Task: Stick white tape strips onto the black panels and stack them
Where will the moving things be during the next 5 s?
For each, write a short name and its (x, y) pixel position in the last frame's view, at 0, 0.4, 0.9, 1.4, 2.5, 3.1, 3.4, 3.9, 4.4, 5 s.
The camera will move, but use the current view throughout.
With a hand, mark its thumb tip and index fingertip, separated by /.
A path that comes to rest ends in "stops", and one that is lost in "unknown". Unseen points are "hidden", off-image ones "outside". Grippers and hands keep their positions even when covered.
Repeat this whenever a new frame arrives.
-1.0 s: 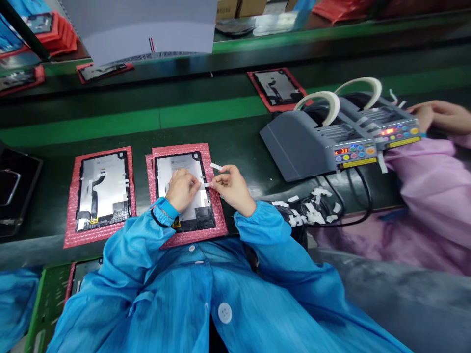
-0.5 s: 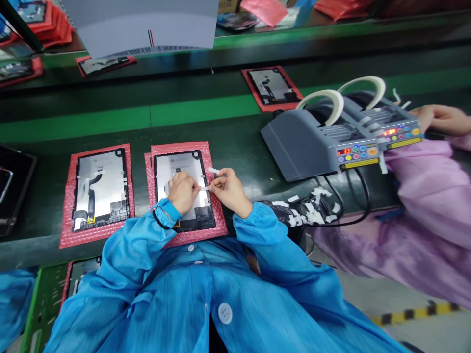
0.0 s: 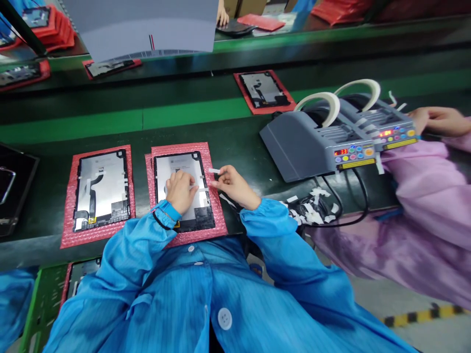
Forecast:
black panel on pink bubble sleeve: (183, 192) (183, 192) (183, 192) (183, 192) (184, 193) (130, 188) (110, 194) (97, 194) stops
black panel on pink bubble sleeve: (263, 89) (263, 89) (263, 89) (263, 89) (263, 89) (263, 89) (263, 89) (194, 87) (174, 118) (183, 187)
white tape strip: (215, 171) (207, 183) (204, 183) (203, 185) (202, 184) hidden hidden hidden hidden hidden
left hand: (195, 186)/(194, 184) (198, 181)/(196, 186) (197, 182)/(195, 186) (197, 183)/(195, 188) (151, 186)/(152, 189) (90, 192)/(94, 192) (68, 193)/(71, 196) (66, 190)/(57, 190) (137, 167)/(142, 166) (156, 207)/(156, 196)
right hand: (209, 185)/(219, 177) (210, 185)/(212, 186) (207, 182)/(208, 185) (206, 183)/(208, 186) (208, 178)/(211, 177) (145, 173)/(149, 154) (141, 159)/(139, 155) (210, 102)/(216, 102) (193, 130)/(193, 124) (246, 191)/(248, 196)

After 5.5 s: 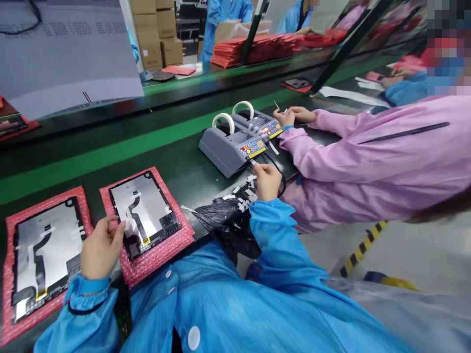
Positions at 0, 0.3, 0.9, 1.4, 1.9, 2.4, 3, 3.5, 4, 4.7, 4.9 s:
white tape strip: (254, 164) (271, 159) (271, 162) (155, 185) (155, 183) (157, 184) (158, 185) (151, 194) (152, 196) stops
white tape strip: hidden (254, 166) (252, 164) (165, 204) stops
left hand: (124, 223)/(118, 221) (139, 214)/(134, 212) (152, 204)/(152, 202) (163, 203)/(161, 208) (160, 202)/(158, 208) (158, 201)/(158, 206) (158, 202)/(158, 206) (152, 193)/(152, 197) (154, 196)/(153, 201) (156, 199)/(155, 203) (156, 200)/(154, 202)
right hand: (257, 162)/(257, 169) (266, 163)/(267, 169) (250, 166)/(268, 167) (167, 200)/(175, 186) (164, 200)/(174, 186) (164, 198)/(169, 186) (166, 199)/(169, 188) (163, 195)/(164, 194) (163, 193)/(164, 195) (165, 194)/(166, 198) (168, 196)/(164, 199)

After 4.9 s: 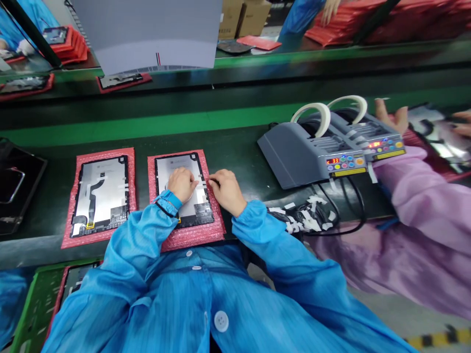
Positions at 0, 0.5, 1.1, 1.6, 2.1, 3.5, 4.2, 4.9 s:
black panel on pink bubble sleeve: (184, 190) (182, 190) (109, 187) (99, 189) stops
white tape strip: (202, 181) (121, 179) stops
white tape strip: hidden hidden hidden hidden (343, 179) (225, 170) (210, 174) (208, 175)
left hand: (196, 182)/(193, 183) (152, 185)/(149, 189) (76, 186)/(75, 188) (71, 188)/(64, 187) (197, 192)/(191, 184) (204, 187)/(201, 192) (197, 189)/(194, 193) (197, 190)/(195, 195)
right hand: (209, 183)/(204, 183) (209, 181)/(207, 183) (140, 172)/(138, 174) (233, 179)/(235, 181) (347, 180)/(341, 188) (215, 188)/(228, 176) (204, 189)/(213, 178) (208, 189)/(210, 178)

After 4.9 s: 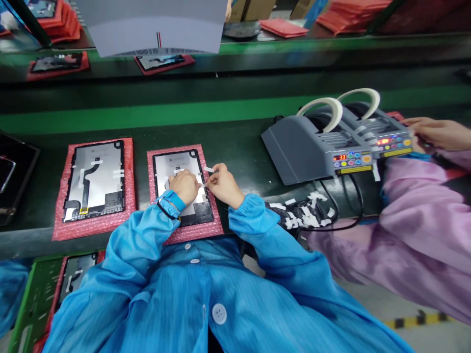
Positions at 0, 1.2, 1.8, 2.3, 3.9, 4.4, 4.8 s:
black panel on pink bubble sleeve: (183, 188) (183, 188) (183, 188) (183, 188) (110, 178) (100, 182) (94, 183)
white tape strip: (210, 170) (202, 180) (201, 179) (201, 180) (116, 173) stops
white tape strip: (202, 185) (117, 178) stops
left hand: (198, 184)/(195, 190) (197, 177)/(194, 182) (195, 177)/(194, 182) (195, 179)/(194, 183) (69, 179)/(72, 175) (60, 181)/(65, 180) unknown
right hand: (209, 184)/(212, 172) (210, 182)/(206, 181) (206, 177)/(206, 180) (206, 178)/(204, 183) (129, 158)/(133, 161) (140, 185)/(142, 179) (332, 191)/(324, 199)

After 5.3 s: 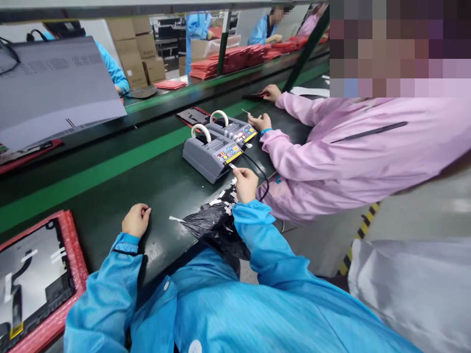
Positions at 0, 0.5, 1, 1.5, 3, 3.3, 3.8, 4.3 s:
black panel on pink bubble sleeve: (194, 118) (194, 118) (194, 118) (194, 118) hidden (143, 150) (138, 224) (139, 226)
white tape strip: (233, 168) (246, 161) (238, 162) (178, 149) (182, 147) (184, 149) (146, 174) (135, 204)
white tape strip: hidden (234, 166) (226, 168) (175, 149) (176, 152) (177, 155) (147, 191) (141, 220)
left hand: (148, 210)/(148, 211) (148, 210)/(149, 212) (155, 203)/(155, 205) (167, 148)/(168, 145) unknown
right hand: (236, 168)/(236, 173) (240, 163)/(245, 167) (228, 174)/(238, 170) (178, 159)/(180, 154) (182, 157)/(183, 152) (181, 158)/(185, 154) (151, 187)/(156, 176) (143, 218)/(147, 204)

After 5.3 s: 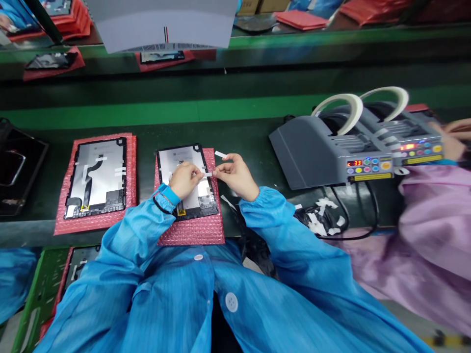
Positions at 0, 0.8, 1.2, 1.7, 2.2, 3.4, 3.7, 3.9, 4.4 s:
white tape strip: (221, 155) (216, 158) (215, 159) (215, 159) (206, 171) (204, 175) (202, 180) stops
left hand: (201, 174)/(199, 179) (201, 177)/(199, 181) (202, 178)/(200, 183) (198, 172)/(196, 171) (200, 170)/(198, 174) (199, 175)/(195, 174) (177, 173)/(173, 171) (160, 180)/(155, 182) (159, 179)/(159, 182)
right hand: (211, 172)/(224, 160) (209, 176)/(220, 164) (211, 177)/(219, 165) (212, 170)/(218, 164) (212, 169)/(212, 171) (214, 176)/(208, 175) (215, 180)/(207, 178) (209, 169)/(212, 170) (208, 148)/(210, 155)

